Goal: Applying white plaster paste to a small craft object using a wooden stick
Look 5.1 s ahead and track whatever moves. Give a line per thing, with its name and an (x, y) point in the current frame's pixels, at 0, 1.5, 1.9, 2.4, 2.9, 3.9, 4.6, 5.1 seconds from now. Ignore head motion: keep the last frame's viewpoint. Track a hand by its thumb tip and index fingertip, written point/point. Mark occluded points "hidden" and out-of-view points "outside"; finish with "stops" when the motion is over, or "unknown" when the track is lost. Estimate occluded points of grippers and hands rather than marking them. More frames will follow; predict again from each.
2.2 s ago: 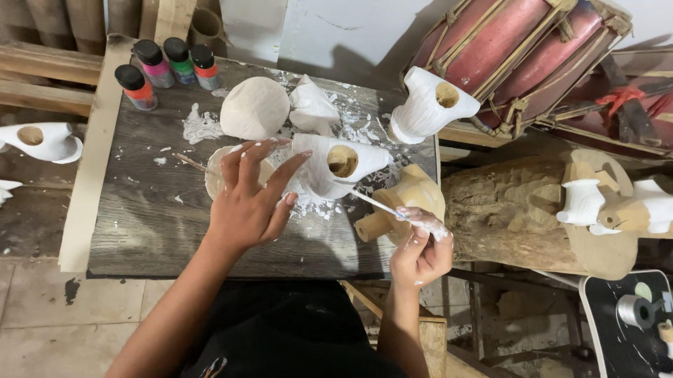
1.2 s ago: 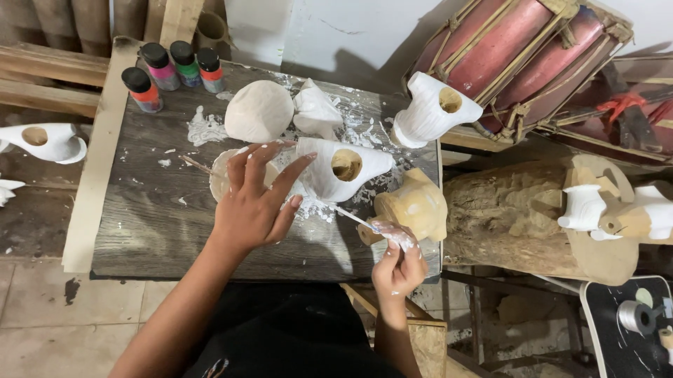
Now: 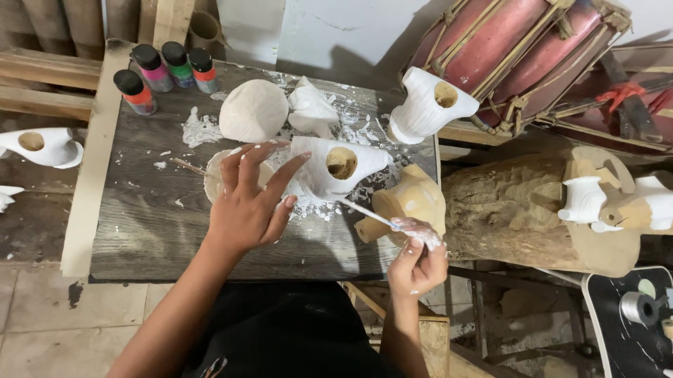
thin plaster-coated wooden stick: (388, 223) (407, 213) (398, 214) (398, 215) (417, 202) (421, 207) (245, 188) (351, 194)
left hand: (296, 198)/(307, 158) (295, 196)/(305, 157) (296, 195)/(306, 155) (293, 195)/(302, 155) (294, 194)/(303, 154) (282, 199)/(303, 156) (180, 244)/(218, 190) (183, 239)/(222, 192)
right hand: (417, 241)/(412, 238) (443, 230)/(435, 227) (432, 226)/(426, 222) (433, 227)/(426, 224) (455, 219)/(445, 213) (466, 229)/(457, 229) (258, 204)/(249, 199) (395, 194)/(387, 187)

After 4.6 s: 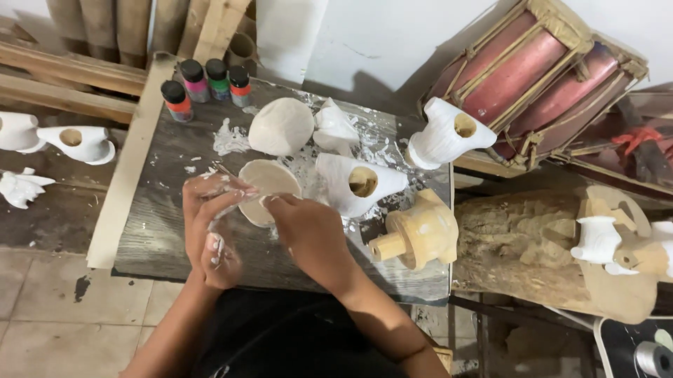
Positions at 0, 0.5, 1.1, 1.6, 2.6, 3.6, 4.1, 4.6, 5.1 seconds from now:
thin plaster-coated wooden stick: (268, 197) (368, 212) (418, 225) (413, 232) (420, 227) (403, 227) (418, 222) (427, 213) (424, 216)
left hand: (210, 244)/(247, 196) (213, 240)/(251, 199) (301, 204)/(326, 169) (302, 201)/(326, 167) stops
right hand: (279, 213)/(271, 208) (411, 216)/(404, 208) (458, 239)/(452, 231) (453, 248)/(449, 241) (459, 239)/(455, 236) (445, 236)/(440, 233) (456, 226)/(453, 222) (466, 220)/(463, 216) (459, 220)/(455, 215)

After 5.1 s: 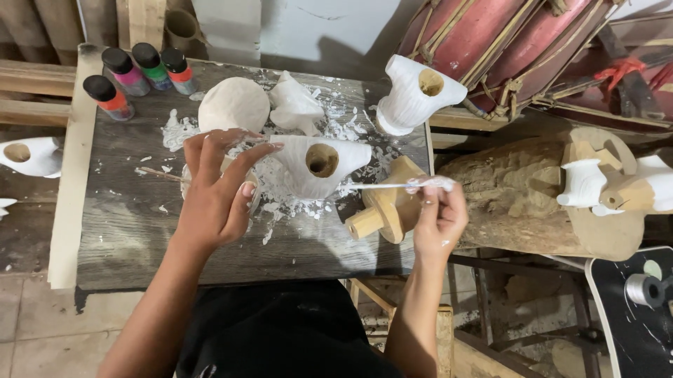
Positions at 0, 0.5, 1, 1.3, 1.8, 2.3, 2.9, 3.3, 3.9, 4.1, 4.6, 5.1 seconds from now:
thin plaster-coated wooden stick: (396, 186) (393, 186) (388, 189) (385, 189) (381, 190) (391, 187) (380, 195) (393, 191) (392, 195) (396, 193) (399, 189) (385, 161)
left hand: (248, 188)/(272, 148) (248, 187)/(271, 149) (247, 187)/(271, 147) (247, 185)/(272, 145) (244, 186)/(271, 145) (245, 184)/(270, 146) (254, 187)/(274, 151) (260, 185)/(276, 152) (270, 176)/(272, 147) (264, 174)/(272, 156) (265, 176)/(269, 160) (267, 177)/(266, 173)
right hand: (433, 185)/(428, 181) (433, 184)/(428, 184) (432, 187)/(426, 186) (427, 188)/(421, 186) (424, 186)/(419, 185) (434, 185)/(430, 181) (423, 192)/(420, 187) (437, 197)/(432, 193) (429, 203)/(427, 198) (435, 202)/(434, 195) (434, 200)/(431, 194) (417, 168)/(413, 165)

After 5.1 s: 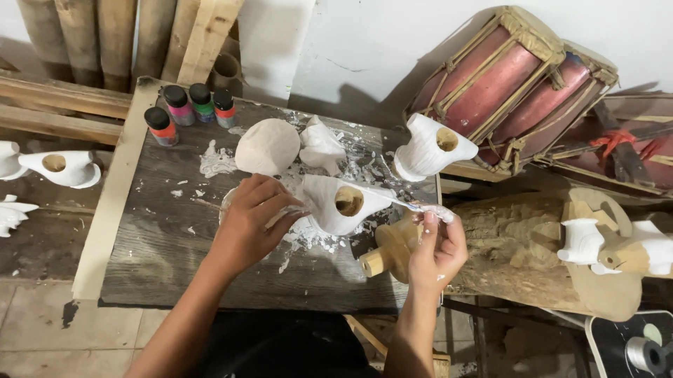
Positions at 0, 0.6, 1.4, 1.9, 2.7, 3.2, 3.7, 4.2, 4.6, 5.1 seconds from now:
thin plaster-coated wooden stick: (405, 205) (403, 199) (393, 196) (391, 190) (385, 193) (381, 188) (377, 188) (382, 207) (389, 210) (397, 196)
left hand: (300, 210)/(300, 206) (297, 200)/(302, 196) (301, 207)/(299, 210) (291, 199)/(295, 196) (282, 191)/(293, 184) stops
right hand: (434, 214)/(431, 211) (436, 205)/(431, 203) (426, 205)/(419, 201) (425, 192)/(418, 190) (418, 197)/(409, 195) (414, 190)/(405, 187) (413, 193)/(404, 190) (413, 208)/(405, 206) (425, 210)/(415, 209) (432, 200)/(424, 198)

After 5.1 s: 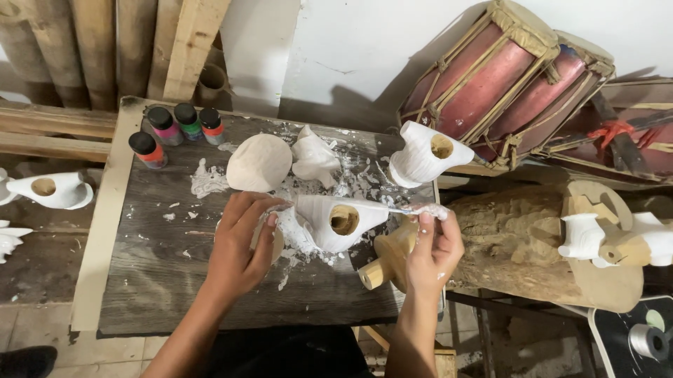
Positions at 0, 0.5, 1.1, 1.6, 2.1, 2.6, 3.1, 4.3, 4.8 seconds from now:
thin plaster-coated wooden stick: (391, 209) (398, 207) (406, 211) (408, 212) (419, 213) (422, 214) (424, 215) (416, 216) (418, 216)
right hand: (427, 212)/(419, 210) (436, 215)/(427, 213) (444, 219)/(436, 219) (445, 221)/(438, 219) (459, 225)/(455, 223) (463, 220)/(457, 216) (462, 220)/(456, 216) (457, 210)/(449, 211) (459, 211)/(451, 212)

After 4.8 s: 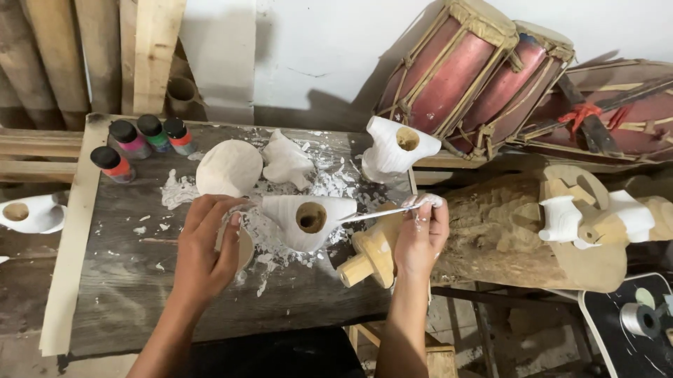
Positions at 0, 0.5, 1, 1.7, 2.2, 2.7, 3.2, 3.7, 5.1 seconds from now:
thin plaster-coated wooden stick: (390, 211) (391, 206) (389, 208) (370, 204) (381, 207) (387, 210) (390, 207) (384, 203) (395, 205)
left hand: (234, 214)/(248, 203) (233, 214)/(247, 203) (236, 217)/(249, 203) (243, 213)/(250, 204) (249, 219)/(256, 207) (249, 222)/(259, 206) stops
right hand: (430, 203)/(422, 205) (432, 204)/(424, 204) (429, 209)/(422, 208) (419, 205)/(413, 201) (431, 209)/(417, 206) (435, 210)/(422, 209) (440, 212)/(427, 209) (434, 210)/(424, 208) (445, 214)/(436, 212)

